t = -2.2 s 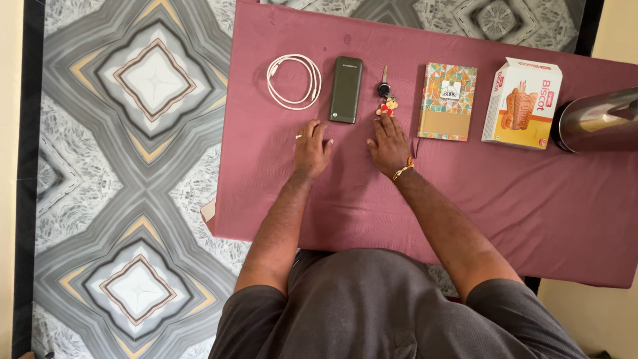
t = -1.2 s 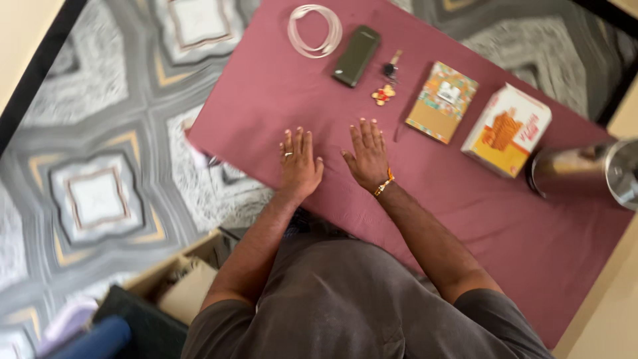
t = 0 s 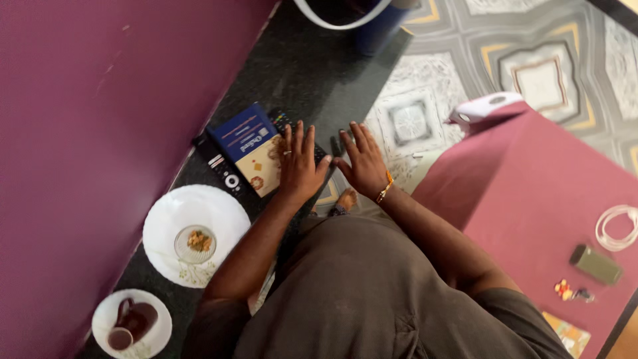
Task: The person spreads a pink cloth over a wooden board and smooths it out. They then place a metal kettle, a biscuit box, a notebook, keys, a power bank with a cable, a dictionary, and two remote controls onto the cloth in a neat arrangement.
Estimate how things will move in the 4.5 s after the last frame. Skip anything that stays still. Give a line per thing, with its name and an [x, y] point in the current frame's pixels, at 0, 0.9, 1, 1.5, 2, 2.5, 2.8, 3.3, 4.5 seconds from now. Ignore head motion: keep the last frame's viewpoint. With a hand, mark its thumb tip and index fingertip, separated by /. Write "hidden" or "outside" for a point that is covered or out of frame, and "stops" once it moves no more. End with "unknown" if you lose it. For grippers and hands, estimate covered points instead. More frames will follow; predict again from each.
Oxford dictionary with blue and cream cover: [251, 150] [249, 123] [253, 117] [259, 116] [238, 122] [264, 130] [282, 136] [305, 139] [469, 125]
black remote with many small colored buttons: [297, 137] [309, 107] [311, 109] [319, 101] [263, 88] [305, 109] [312, 125] [360, 134] [476, 207]
left hand: [329, 158]/[310, 125] [264, 143]/[235, 109] [264, 136]/[239, 99] [262, 148]/[265, 97] [251, 149]/[224, 142] [256, 142]/[261, 136] [276, 142]/[270, 138] [294, 150]/[290, 142] [461, 116]/[456, 114]
right hand: [336, 161]/[343, 131] [320, 134]/[328, 102] [321, 134]/[329, 102] [320, 127]/[332, 108] [268, 110]/[280, 102] [304, 138]/[305, 132] [307, 149]/[310, 145] [348, 157]/[348, 155] [448, 206]/[462, 214]

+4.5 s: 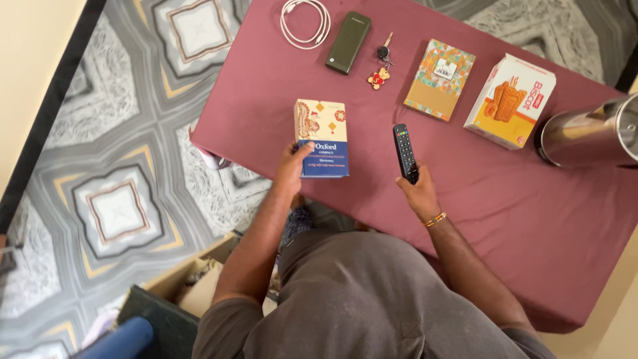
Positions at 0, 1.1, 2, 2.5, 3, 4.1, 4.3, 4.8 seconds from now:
Oxford dictionary with blue and cream cover: [322, 139] [305, 105] [308, 109] [307, 105] [307, 103] [299, 97] stops
black remote with many small colored buttons: [406, 154] [339, 122] [358, 120] [377, 101] stops
left hand: [311, 146]/[308, 143] [288, 142]/[277, 96] [291, 145]/[276, 103] [293, 147]/[275, 100] [292, 144]/[272, 105] [303, 136]/[283, 94] [292, 122]/[261, 92] [293, 119]/[276, 106]
right hand: [397, 177]/[409, 162] [334, 158]/[353, 139] [335, 152]/[355, 127] [329, 150]/[343, 127] [309, 147]/[319, 122] [327, 158]/[340, 136] [335, 158]/[344, 138] [319, 147]/[324, 132]

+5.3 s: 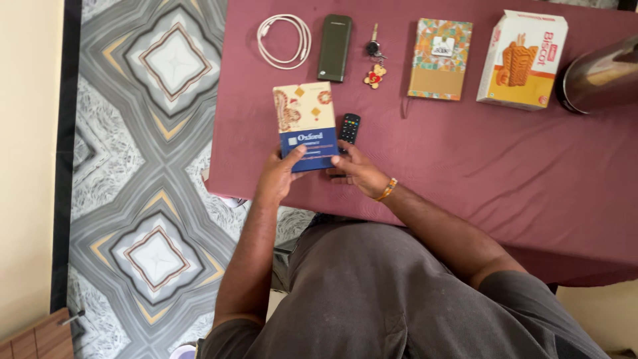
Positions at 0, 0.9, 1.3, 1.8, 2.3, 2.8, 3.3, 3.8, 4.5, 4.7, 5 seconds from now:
Oxford dictionary with blue and cream cover: [306, 127] [433, 57] [427, 57] [416, 32] stops
left hand: [301, 147]/[301, 142] [381, 131]/[377, 120] [384, 131]/[379, 121] [346, 144]/[331, 124] [335, 159]/[312, 130] [319, 178]/[280, 160] [296, 203]/[258, 207] [277, 302]/[250, 326] outside outside outside
right hand: [337, 159]/[336, 144] [446, 86]/[442, 76] [432, 87]/[431, 88] [414, 144]/[423, 134] [382, 158]/[391, 142] [334, 164]/[333, 133] [291, 197]/[271, 177] [281, 291]/[255, 283] [291, 338]/[265, 337] [288, 339]/[265, 334] [250, 351]/[246, 338]

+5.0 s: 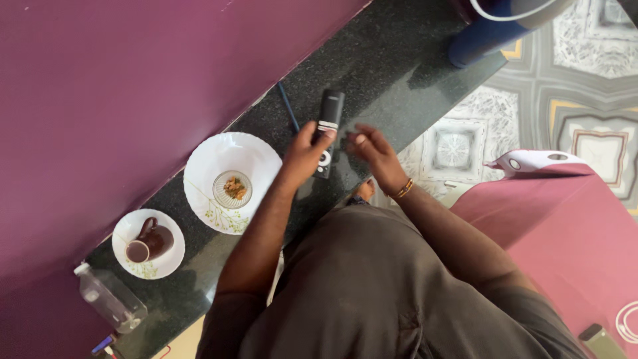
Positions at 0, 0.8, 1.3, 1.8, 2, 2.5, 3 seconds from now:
black remote with many small colored buttons: [530, 264] [530, 264] [530, 264] [530, 264] [530, 264] [513, 296] [509, 279]
slim black remote with white ring button: [327, 133] [442, 221] [498, 299] [493, 303] [485, 307] [478, 306] [491, 302]
left hand: [334, 134]/[330, 133] [428, 195]/[428, 187] [459, 288]/[457, 276] [467, 282]/[481, 267] [466, 280]/[491, 269] [464, 276]/[487, 272] [468, 261]/[494, 248]
right hand: [361, 139]/[357, 126] [425, 245]/[418, 235] [471, 292]/[466, 290] [462, 297]/[483, 311] [462, 295]/[489, 315] [455, 296]/[484, 312] [469, 303]/[494, 317]

